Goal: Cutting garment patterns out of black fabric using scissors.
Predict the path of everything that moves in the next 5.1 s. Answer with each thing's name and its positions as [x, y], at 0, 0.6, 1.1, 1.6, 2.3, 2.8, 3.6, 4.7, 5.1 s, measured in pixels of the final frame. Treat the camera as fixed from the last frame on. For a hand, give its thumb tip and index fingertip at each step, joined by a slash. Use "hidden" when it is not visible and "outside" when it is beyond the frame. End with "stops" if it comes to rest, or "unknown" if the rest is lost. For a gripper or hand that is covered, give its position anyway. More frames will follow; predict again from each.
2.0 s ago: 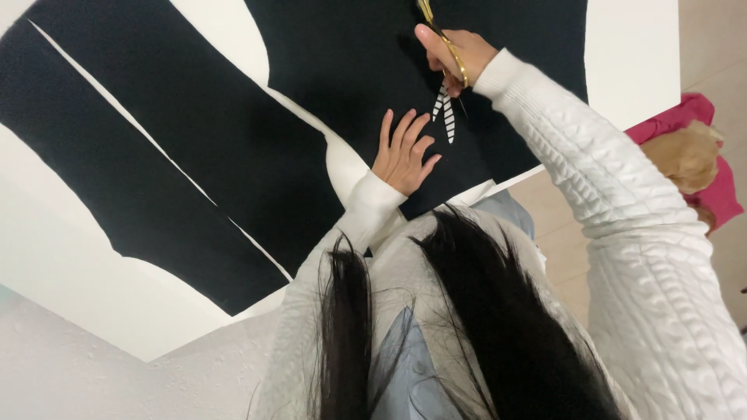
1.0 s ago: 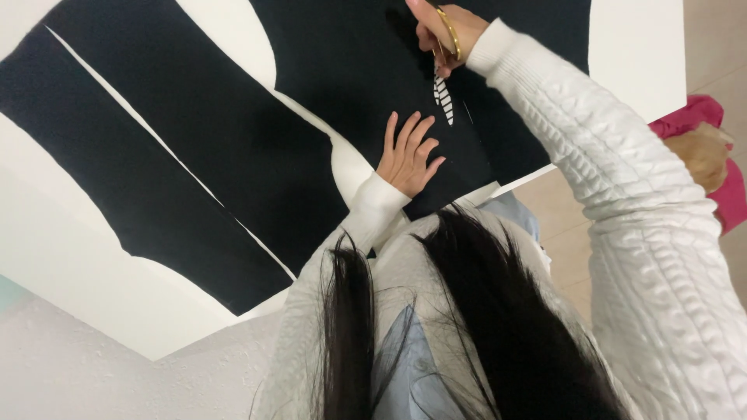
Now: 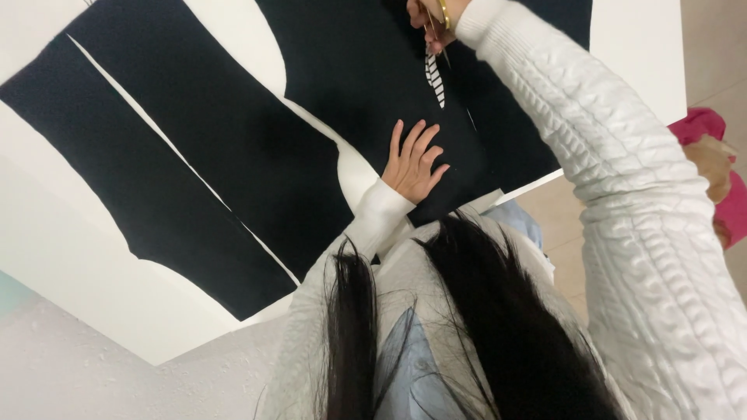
gold-handled scissors: [441, 12] [439, 1] outside outside outside outside outside outside outside
left hand: [447, 165]/[437, 148] [448, 164]/[438, 148] [446, 159]/[439, 136] [463, 125]/[471, 83] [462, 124]/[472, 81] [467, 123]/[475, 79] [470, 123]/[478, 81] [469, 122]/[479, 79] [461, 124]/[465, 79]
right hand: outside/[416, 25] outside/[412, 10] outside outside/[406, 3] outside outside outside outside outside/[472, 21]

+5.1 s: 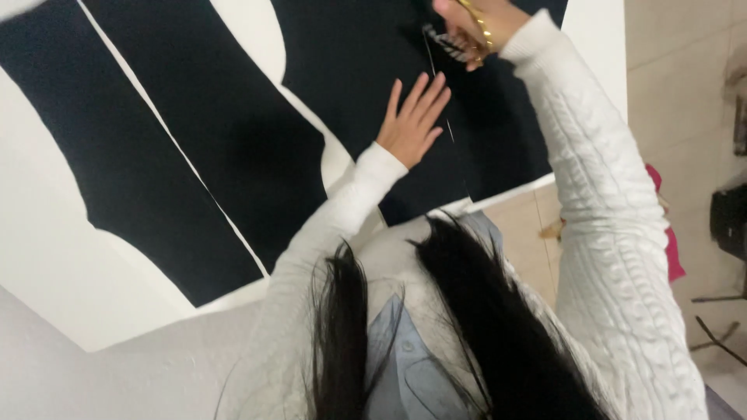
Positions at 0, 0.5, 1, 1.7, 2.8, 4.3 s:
gold-handled scissors: [476, 21] [497, 106] [509, 113] [492, 146] [522, 151] [482, 174]
black fabric panel: [356, 76] [397, 153] [401, 168] [432, 177] stops
black fabric panel: [496, 111] [496, 111] [492, 139] [502, 77] stops
white fabric strip: hidden hidden hidden [475, 192] [459, 185] [462, 180]
left hand: [440, 132]/[447, 90] [434, 170]/[439, 138] [453, 215]/[466, 178] [460, 203]/[468, 199] [466, 180]/[469, 177] [480, 177]/[481, 174]
right hand: [440, 7]/[459, 39] [482, 118]/[513, 102] [516, 102]/[521, 102] [529, 167]/[527, 157] [556, 159]/[561, 152] [508, 187]/[521, 170]

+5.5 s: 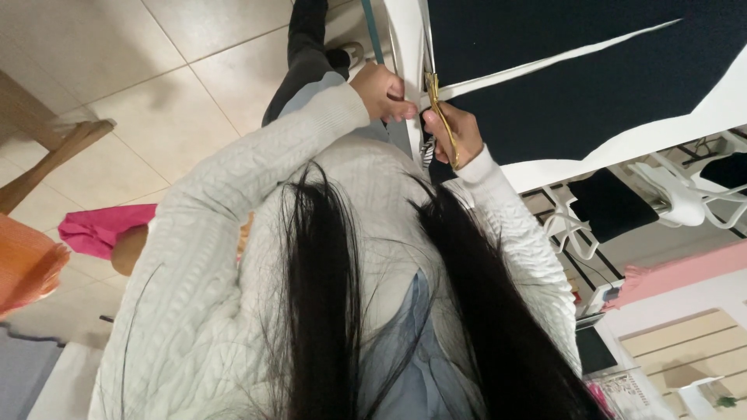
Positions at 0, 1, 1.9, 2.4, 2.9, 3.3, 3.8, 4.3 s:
gold-handled scissors: [432, 82] [432, 45] [430, 31] [436, 62] [525, 159] [510, 145] [528, 156] [633, 47]
black fabric panel: [508, 29] [508, 29] [508, 29] [508, 29] [508, 29] [470, 40] outside outside
white fabric strip: [410, 70] [410, 64] [405, 62] [408, 76] outside outside outside outside
left hand: [416, 109]/[409, 110] [414, 125]/[411, 123] [404, 127]/[405, 121] [409, 100]/[416, 90] unknown
right hand: [428, 112]/[425, 128] [429, 79]/[431, 99] [428, 65]/[423, 84] [445, 91]/[424, 109] [494, 158]/[490, 162] [480, 145]/[518, 145] [502, 156]/[503, 158] [618, 57]/[587, 61]

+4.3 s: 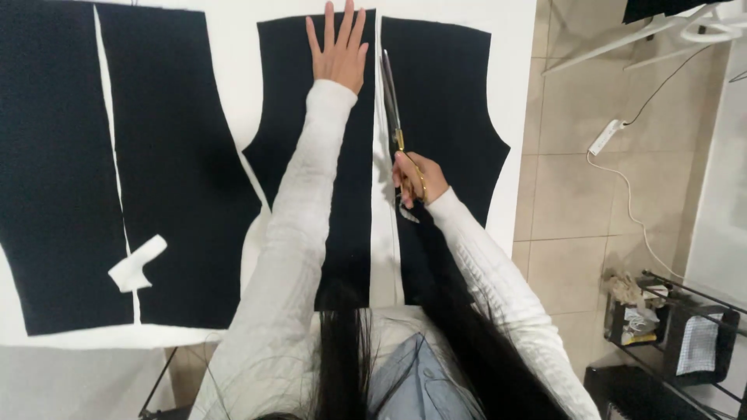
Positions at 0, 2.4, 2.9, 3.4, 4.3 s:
gold-handled scissors: [399, 138] [617, 287] [698, 238] [654, 118] [490, 11]
black fabric panel: [306, 146] [328, 158] stops
right hand: [401, 155]/[400, 174] [613, 301]/[582, 307] [696, 254]/[682, 267] [658, 138]/[655, 149] outside/[528, 25]

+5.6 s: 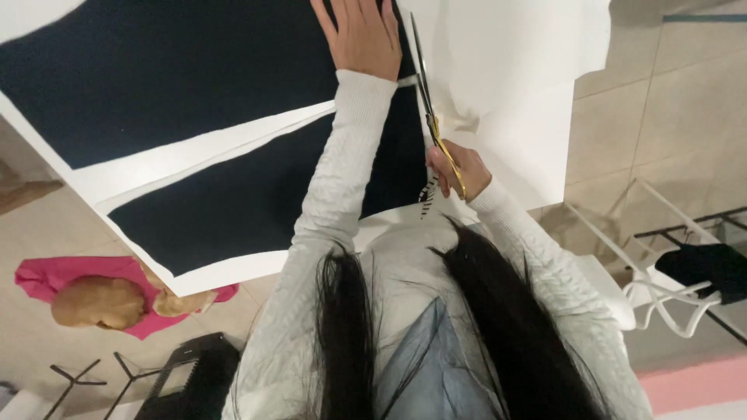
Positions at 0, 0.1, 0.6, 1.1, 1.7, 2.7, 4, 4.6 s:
gold-handled scissors: [431, 119] [429, 114] [433, 114] [430, 95] [420, 67] [418, 34] outside outside
left hand: outside [381, 10]/outside [370, 6]/outside outside outside outside [368, 0]/outside outside
right hand: [433, 148]/[435, 168] [427, 141]/[434, 162] [427, 143]/[438, 156] [425, 124]/[437, 148] [417, 97]/[425, 120] [414, 60]/[428, 97] [396, 22]/[421, 67] [398, 2]/[416, 53]

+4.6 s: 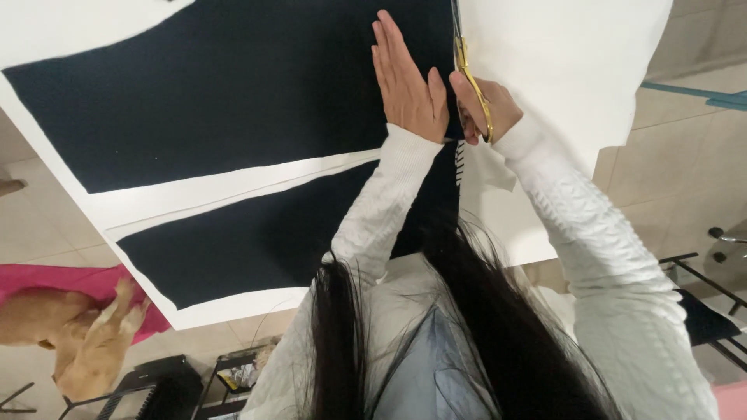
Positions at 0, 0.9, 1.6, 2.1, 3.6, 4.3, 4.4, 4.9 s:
gold-handled scissors: [461, 51] [459, 23] [466, 14] [461, 16] outside outside outside outside
left hand: [437, 65]/[386, 25] [435, 66]/[390, 25] [437, 65]/[404, 21] [440, 67]/[412, 16] [461, 57]/outside [464, 58]/[434, 0] stops
right hand: [458, 73]/[461, 116] [457, 46]/[463, 93] [477, 30]/[478, 78] [456, 38]/[462, 82] outside outside outside outside

